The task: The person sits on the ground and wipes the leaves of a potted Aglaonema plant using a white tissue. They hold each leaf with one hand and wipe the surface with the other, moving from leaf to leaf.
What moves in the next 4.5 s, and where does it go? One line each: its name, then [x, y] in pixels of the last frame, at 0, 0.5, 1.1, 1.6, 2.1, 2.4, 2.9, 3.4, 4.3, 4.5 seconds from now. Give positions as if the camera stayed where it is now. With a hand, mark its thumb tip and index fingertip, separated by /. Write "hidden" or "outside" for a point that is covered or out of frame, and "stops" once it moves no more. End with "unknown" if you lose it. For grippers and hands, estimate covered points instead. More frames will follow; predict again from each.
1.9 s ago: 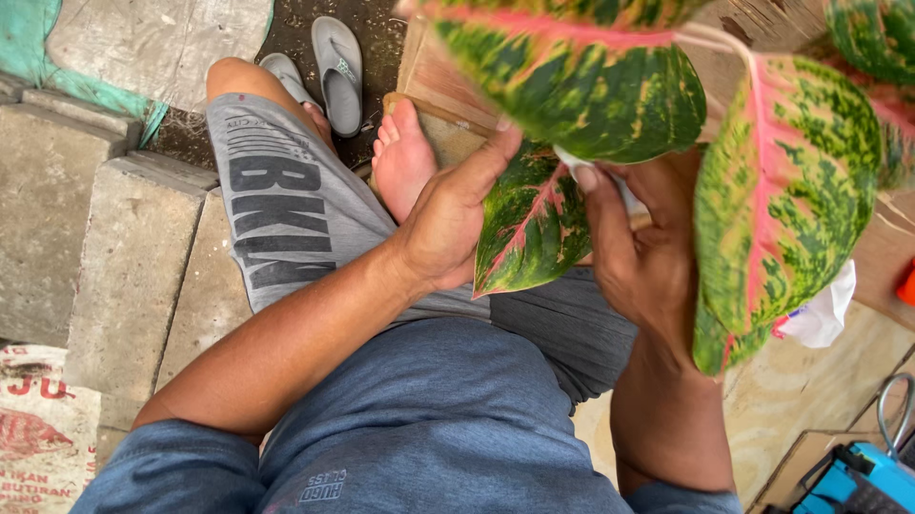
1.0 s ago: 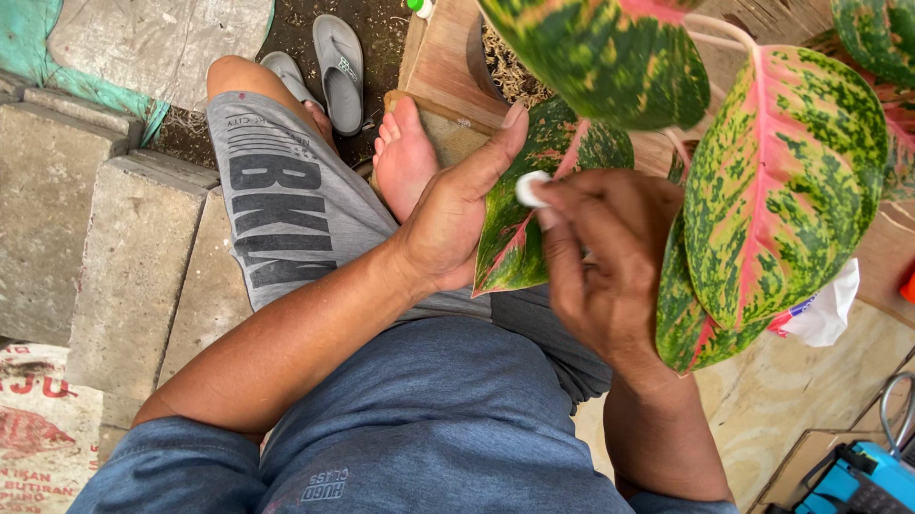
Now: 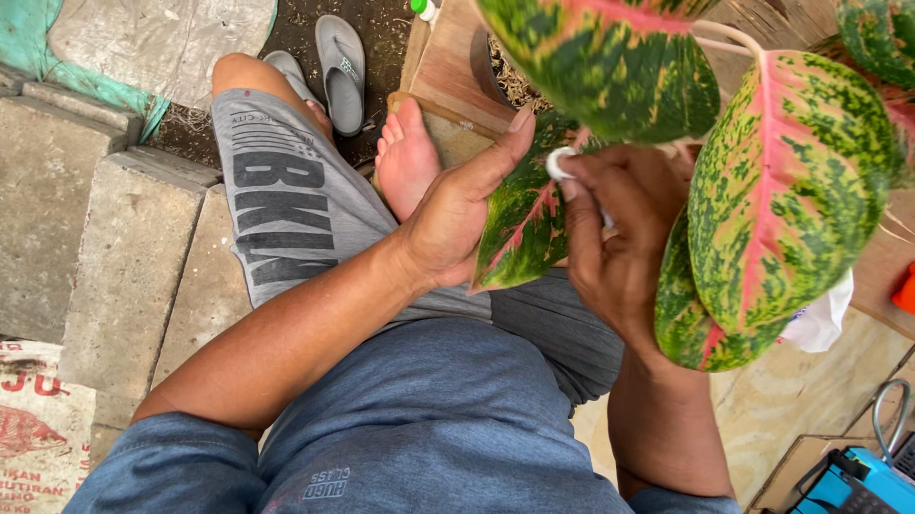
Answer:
white tissue: [560, 163] [524, 173] [577, 216] [559, 186] [551, 206] [550, 190] [555, 207] [490, 293] [502, 202] [580, 177]
left hand: [515, 120]/[550, 99] [507, 115]/[558, 103] [492, 108]/[559, 110] [498, 173]/[564, 182] [490, 178]/[556, 179] [497, 186]/[556, 195] [497, 180]/[562, 180] [505, 181]/[563, 218] [446, 126]/[560, 154] [426, 122]/[567, 137]
right hand: [571, 185]/[570, 179] [548, 178]/[540, 159] [605, 238]/[616, 214] [588, 205]/[570, 185] [583, 215]/[555, 199] [588, 213]/[565, 192] [601, 229]/[573, 204] [515, 312]/[492, 288] [519, 236]/[508, 202] [594, 202]/[593, 184]

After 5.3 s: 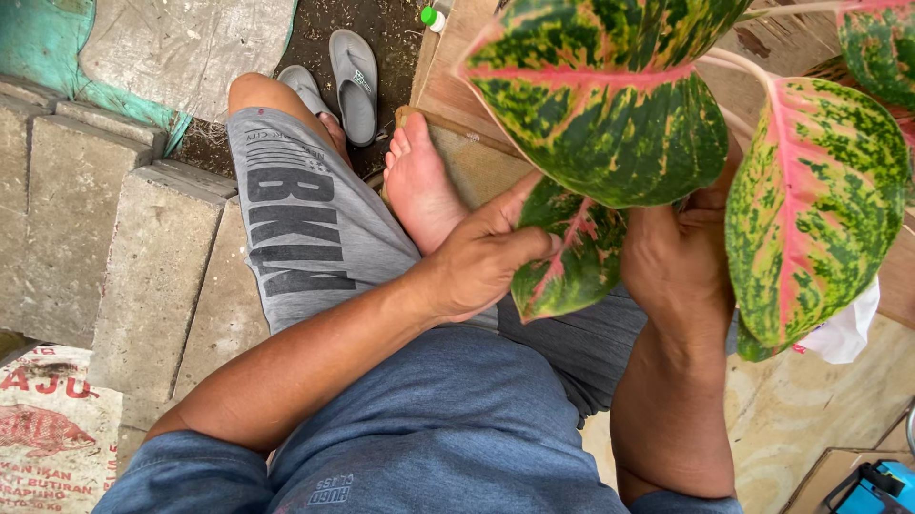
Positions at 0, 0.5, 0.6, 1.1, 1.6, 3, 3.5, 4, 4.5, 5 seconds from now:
white tissue: [588, 202] [595, 207] [596, 208] [587, 152] [519, 158] [473, 330] [517, 374] [568, 324] [684, 188] [572, 205]
potted Aglaonema plant: [679, 121] [678, 123] [676, 120] [683, 112] [686, 125] [686, 113] [648, 128] [631, 119] [655, 106] [623, 111]
left hand: [557, 247]/[593, 162] [530, 250]/[549, 142] [529, 249]/[546, 140] [512, 232]/[562, 141] [503, 219]/[577, 121] [495, 127]/[485, 99] [481, 48]/[470, 16] [440, 99]/[468, 84] [530, 203]/[552, 123] [506, 227]/[512, 240]
right hand: [642, 167]/[660, 138] [592, 141]/[584, 125] [564, 154]/[558, 134] [573, 156]/[558, 146] [534, 182]/[530, 144] [495, 347]/[465, 325] [538, 385]/[511, 367] [596, 338]/[583, 310] [671, 167]/[681, 139] [592, 208]/[590, 184]

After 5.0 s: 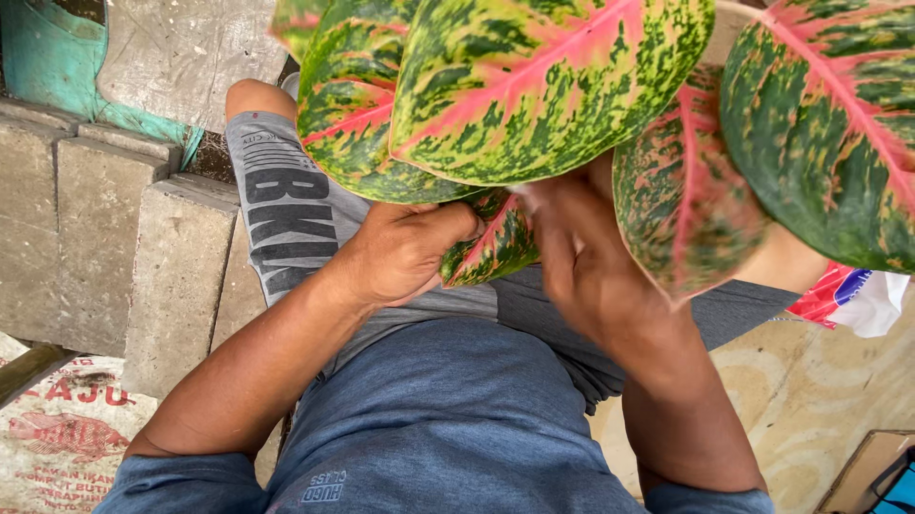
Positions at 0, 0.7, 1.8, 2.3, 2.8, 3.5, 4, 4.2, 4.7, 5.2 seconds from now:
white tissue: [523, 193] [637, 168] hidden [503, 243] [484, 199] [474, 188] [458, 187] [451, 187] [433, 209] [474, 289]
left hand: [473, 221]/[479, 234] [486, 230]/[515, 229] [406, 135]/[469, 131] [368, 103]/[469, 85] [386, 108]/[474, 86] [412, 112]/[484, 115] [418, 116]/[496, 104] [417, 121]/[489, 101] [414, 118]/[490, 94] [382, 94]/[477, 68]
right hand: [544, 195]/[539, 170] [592, 126]/[597, 87] [575, 98]/[578, 66] [533, 246]/[505, 219] [526, 215]/[510, 183] [515, 195]/[509, 168] [516, 176]/[510, 150] [482, 204]/[465, 175] [463, 241]/[444, 205] [506, 294]/[473, 272]

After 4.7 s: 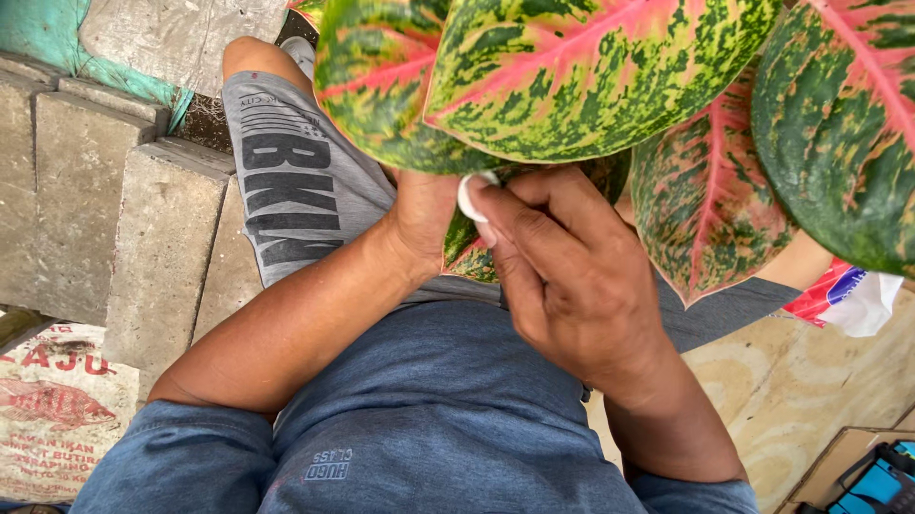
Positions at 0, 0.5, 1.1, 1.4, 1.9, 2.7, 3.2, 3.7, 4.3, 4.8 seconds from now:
white tissue: [473, 196] [506, 280] [573, 150] [453, 282] [486, 240] [636, 153] [489, 337] [584, 371] [851, 147] [819, 131]
potted Aglaonema plant: [615, 93] [620, 92] [624, 75] [609, 92] [594, 92] [632, 75] [637, 74] [628, 66] [622, 31] [658, 25]
left hand: [449, 101]/[526, 82] [421, 74]/[518, 53] [446, 77]/[543, 88] [402, 77]/[517, 73] [403, 79]/[511, 81] [424, 65]/[527, 53] [416, 89]/[504, 78] [499, 107]/[524, 106] [581, 35]/[601, 46] [481, 88]/[569, 80]
right hand: [500, 230]/[487, 192] [537, 287]/[508, 263] [596, 201]/[596, 177] [499, 302]/[482, 270] [499, 269]/[483, 241] [626, 136]/[630, 123] [525, 353]/[498, 339] [622, 377]/[583, 360] [833, 219]/[857, 188] [811, 157]/[836, 134]

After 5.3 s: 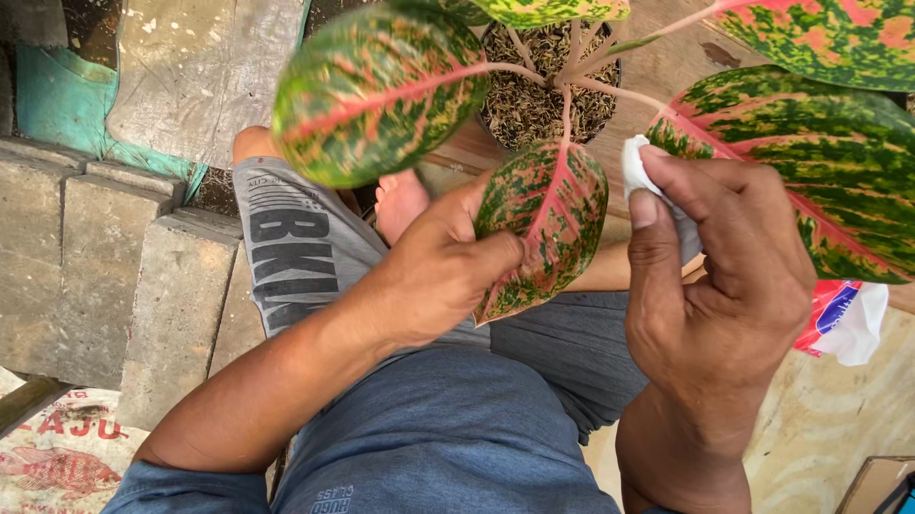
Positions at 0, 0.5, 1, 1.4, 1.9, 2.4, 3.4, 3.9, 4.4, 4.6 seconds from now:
white tissue: [643, 171] [612, 154] [493, 199] [582, 139] [553, 171] [581, 159] [561, 171] [539, 180] [438, 330] [589, 163]
potted Aglaonema plant: [552, 86] [548, 84] [546, 80] [543, 85] [543, 83] [551, 88] [538, 87] [537, 82] [539, 84] [530, 81]
left hand: [530, 248]/[573, 190] [516, 256]/[569, 151] [509, 259]/[553, 149] [501, 249]/[558, 147] [500, 248]/[559, 140] [497, 238]/[552, 140] [479, 190]/[542, 176] [486, 187]/[541, 135] [466, 171]/[493, 118] [486, 222]/[529, 166]
right hand: [643, 201]/[657, 175] [597, 183]/[590, 147] [524, 230]/[509, 194] [583, 176]/[561, 143] [581, 198]/[550, 165] [610, 191]/[593, 160] [572, 185]/[555, 150] [557, 213]/[547, 189] [459, 359]/[428, 321] [585, 204]/[593, 169]

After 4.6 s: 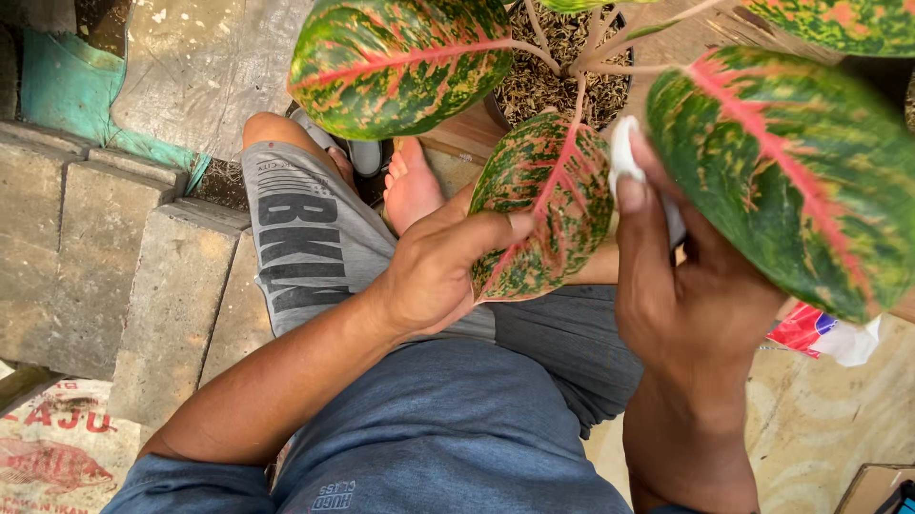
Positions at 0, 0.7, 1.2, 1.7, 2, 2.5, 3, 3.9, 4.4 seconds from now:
white tissue: [628, 154] [486, 193] [493, 172] [538, 203] [577, 146] [565, 160] [536, 208] [635, 240] [671, 252]
left hand: [515, 213]/[558, 158] [524, 254]/[557, 163] [509, 251]/[552, 183] [511, 263]/[553, 177] [500, 254]/[552, 155] [513, 226]/[556, 142] [498, 146]/[552, 110] [472, 144]/[492, 126] [487, 111]/[516, 106]
right hand: [621, 196]/[633, 161] [532, 213]/[529, 177] [533, 214]/[524, 184] [519, 196]/[508, 156] [586, 181]/[575, 153] [581, 187]/[572, 144] [537, 226]/[518, 198] [602, 287]/[608, 256] [671, 268]/[675, 238]

